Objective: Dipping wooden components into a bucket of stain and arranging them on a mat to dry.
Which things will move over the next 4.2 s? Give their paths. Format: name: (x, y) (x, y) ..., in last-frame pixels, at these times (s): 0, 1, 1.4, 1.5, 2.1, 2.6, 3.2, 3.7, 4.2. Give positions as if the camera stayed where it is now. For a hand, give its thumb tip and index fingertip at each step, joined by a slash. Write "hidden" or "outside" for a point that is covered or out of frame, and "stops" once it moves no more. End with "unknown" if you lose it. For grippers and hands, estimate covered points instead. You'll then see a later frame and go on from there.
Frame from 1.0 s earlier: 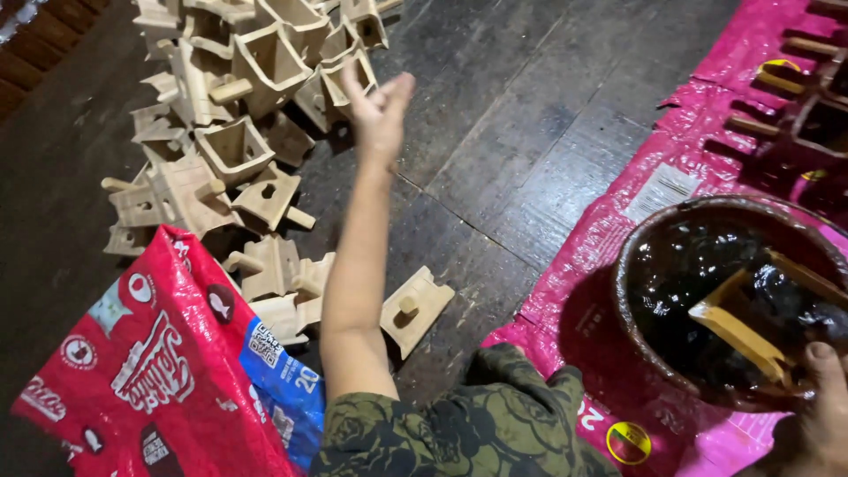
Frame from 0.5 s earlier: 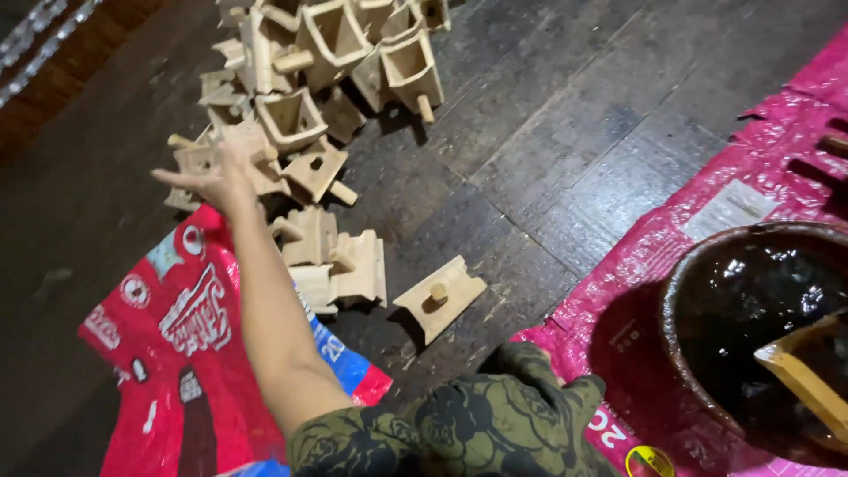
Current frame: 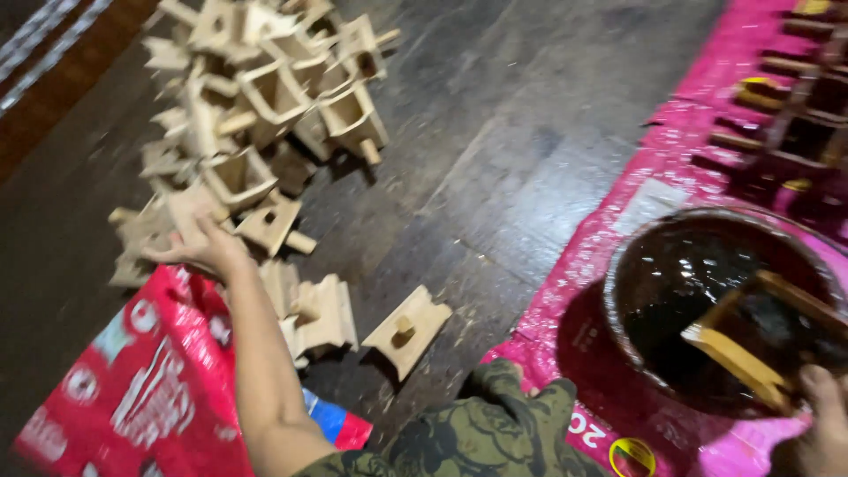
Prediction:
stained wooden box with peg: (768, 339) (785, 341) (771, 336) (768, 335) (792, 331) (797, 316) (781, 335) (811, 326) (818, 310)
left hand: (199, 215)/(144, 257) (730, 357)/(712, 253) (716, 342)/(705, 256) (709, 344)/(703, 261) (712, 344)/(708, 287) (763, 315)/(722, 247) (735, 337)/(717, 284) (769, 335)/(754, 275) (765, 339)/(786, 291)
right hand: (813, 371)/(820, 375) (809, 378)/outside (796, 378)/outside (795, 376)/outside (822, 378)/outside outside (837, 359)/outside outside (819, 321)/outside

